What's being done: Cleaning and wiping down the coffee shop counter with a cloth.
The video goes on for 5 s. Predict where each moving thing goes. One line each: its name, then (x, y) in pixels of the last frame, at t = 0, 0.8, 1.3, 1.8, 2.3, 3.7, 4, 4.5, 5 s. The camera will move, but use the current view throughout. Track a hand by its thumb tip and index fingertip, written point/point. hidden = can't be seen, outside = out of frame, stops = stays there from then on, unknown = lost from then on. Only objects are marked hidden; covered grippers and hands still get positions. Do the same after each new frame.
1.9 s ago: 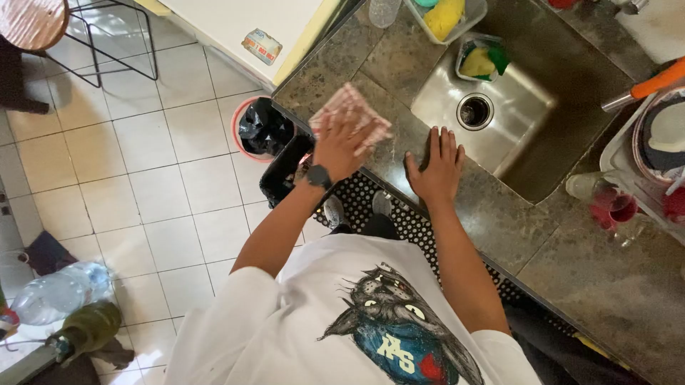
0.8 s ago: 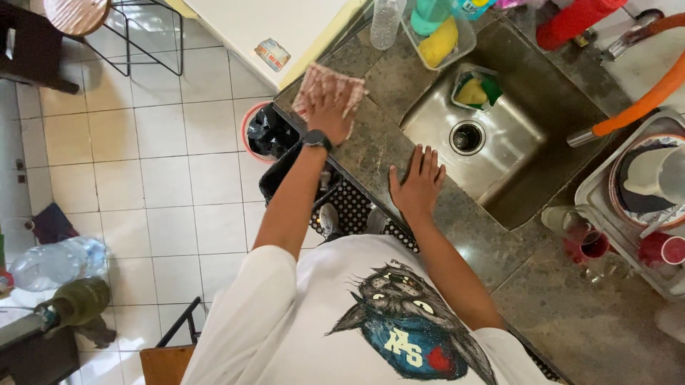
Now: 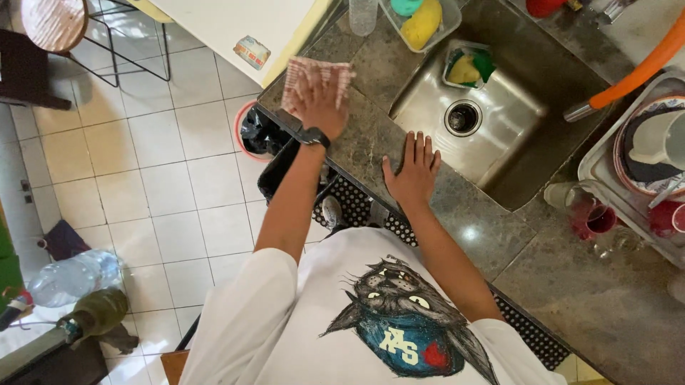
red and white checkered cloth: (318, 88) (330, 107) (319, 105) (354, 148) (358, 139) (365, 105) (323, 117) (365, 107) (333, 90)
left hand: (348, 97)/(331, 68) (355, 119)/(348, 90) (340, 120)/(339, 92) (372, 171)/(381, 147) (383, 159)/(384, 132) (391, 127)/(388, 100) (349, 125)/(336, 99) (391, 127)/(390, 101) (364, 99)/(351, 73)
right hand: (386, 158)/(413, 133) (387, 159)/(413, 134) (389, 158)/(414, 134) (398, 158)/(411, 131) (395, 157)/(405, 135) (394, 158)/(405, 141) stops

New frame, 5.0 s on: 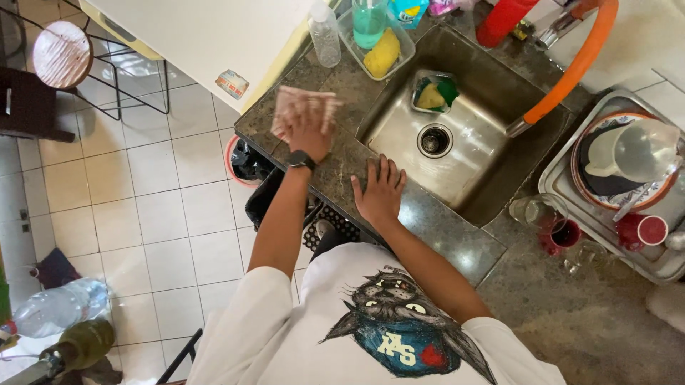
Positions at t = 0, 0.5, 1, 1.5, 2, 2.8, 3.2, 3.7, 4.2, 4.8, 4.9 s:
red and white checkered cloth: (304, 114) (295, 134) (316, 142) (314, 106) (280, 109) (333, 152) (353, 171) (416, 227) (361, 173) (432, 240) (420, 228)
left hand: (333, 122)/(321, 99) (323, 139)/(311, 116) (341, 160)/(337, 137) (347, 127)/(334, 94) (311, 111)/(297, 91) (360, 156)/(345, 132) (317, 170)/(312, 148) stops
right hand: (352, 178)/(369, 162) (353, 178)/(369, 162) (355, 177)/(370, 161) (354, 177)/(372, 159) (353, 177)/(368, 160) (362, 176)/(373, 157) (324, 183)/(334, 154) (382, 244)/(400, 207) (329, 182)/(332, 154) (406, 249)/(412, 226) (395, 235)/(411, 206)

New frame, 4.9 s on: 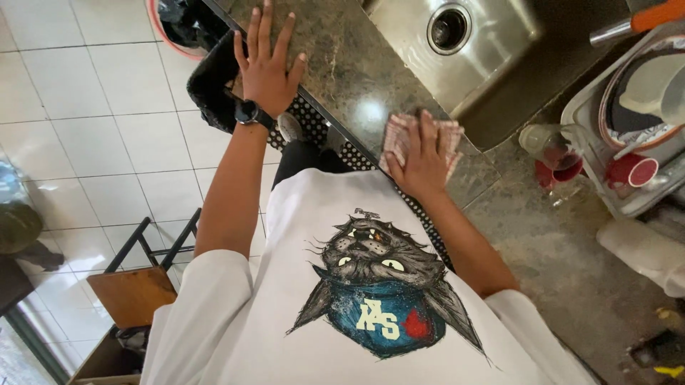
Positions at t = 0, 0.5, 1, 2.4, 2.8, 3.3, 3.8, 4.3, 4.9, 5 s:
red and white checkered cloth: (421, 149) (344, 61) (425, 163) (398, 149) (416, 121) (432, 139) (409, 137) (372, 117) (348, 80) (355, 103)
left hand: (304, 51)/(292, 16) (289, 48)/(291, 17) (299, 49)/(293, 18) (302, 54)/(293, 16) (303, 58)/(292, 19) (306, 59)/(290, 17) (303, 56)/(288, 15) (297, 51)/(289, 16) stops
right hand: (389, 154)/(414, 121) (310, 75)/(317, 33) (395, 178)/(408, 144) (370, 168)/(381, 133) (382, 124)/(406, 98) (405, 137)/(431, 108) (386, 143)/(393, 109) (353, 137)/(346, 103) (325, 98)/(320, 59) (337, 123)/(329, 88)

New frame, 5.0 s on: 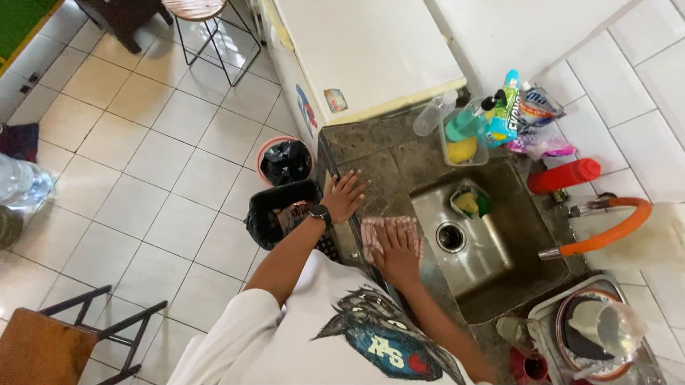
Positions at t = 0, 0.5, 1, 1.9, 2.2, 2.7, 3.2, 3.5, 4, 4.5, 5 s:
red and white checkered cloth: (390, 241) (396, 212) (403, 246) (374, 228) (391, 214) (386, 218) (382, 216) (375, 190) (386, 198) (375, 215) (367, 211)
left hand: (364, 197)/(367, 183) (361, 195)/(367, 181) (354, 210)/(355, 192) (334, 204)/(339, 185) (343, 198)/(349, 179) (342, 194)/(349, 179) (336, 190)/(348, 178) (335, 200)/(348, 179) stops
right hand: (371, 249)/(377, 224) (376, 211)/(384, 188) (383, 246)/(394, 224) (357, 227)/(369, 206) (373, 203)/(396, 198) (373, 205)/(394, 194) (367, 217)/(376, 195) (356, 189)/(374, 173) (369, 189)/(387, 175) (356, 215)/(368, 194) (352, 213)/(358, 192)

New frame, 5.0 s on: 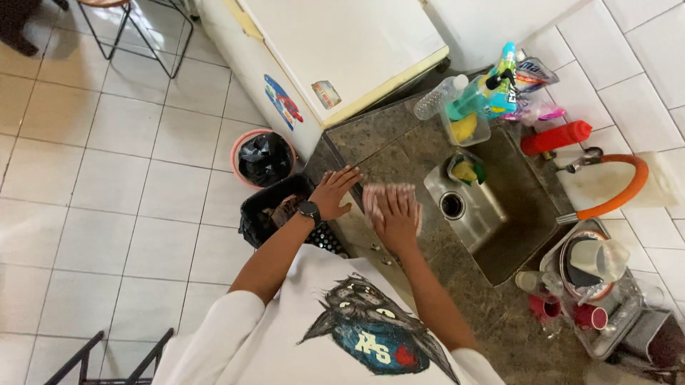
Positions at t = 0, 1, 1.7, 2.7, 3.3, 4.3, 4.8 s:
red and white checkered cloth: (392, 209) (406, 197) (386, 188) (370, 152) (410, 220) (356, 196) (382, 226)
left hand: (349, 202)/(360, 174) (346, 202)/(359, 174) (389, 217)/(404, 195) (380, 172)/(384, 149) (425, 244)/(427, 218) (366, 201)/(346, 191) (388, 238)/(371, 224)
right hand: (376, 213)/(378, 192) (389, 190)/(398, 172) (431, 235)/(446, 227) (443, 253)/(457, 244) (438, 253)/(455, 244) (422, 261)/(445, 247) (426, 258)/(447, 244)

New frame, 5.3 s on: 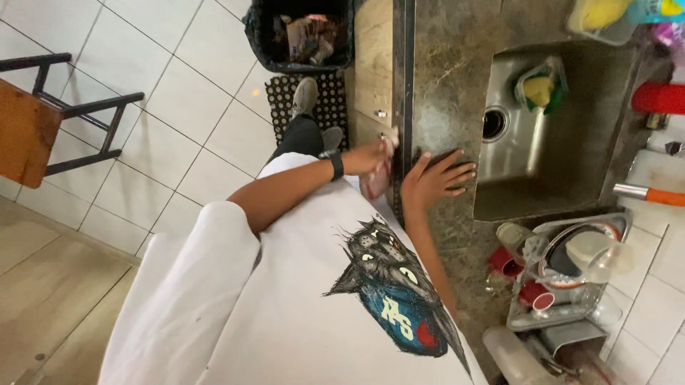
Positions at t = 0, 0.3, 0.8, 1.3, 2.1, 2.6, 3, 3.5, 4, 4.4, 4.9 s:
red and white checkered cloth: (379, 166) (392, 103) (386, 72) (391, 112) (450, 35) (453, 76) (458, 128) (468, 57) (437, 108) (455, 145) (435, 114)
left hand: (395, 146)/(384, 168) (398, 102)/(390, 84) (392, 88)/(382, 51) (395, 112)/(396, 90) (452, 45)/outside (448, 99)/(469, 68) (425, 80)/(447, 46) (414, 82)/(427, 49) (418, 83)/(429, 42) (414, 85)/(429, 47) (411, 72)/(430, 48)
right hand: (429, 151)/(460, 151) (428, 152)/(461, 150) (432, 153)/(461, 151) (433, 151)/(460, 149) (430, 148)/(463, 152) (424, 149)/(458, 151) (437, 152)/(485, 148) (420, 73)/(470, 36) (408, 134)/(428, 104) (426, 150)/(461, 134) (404, 132)/(432, 106)

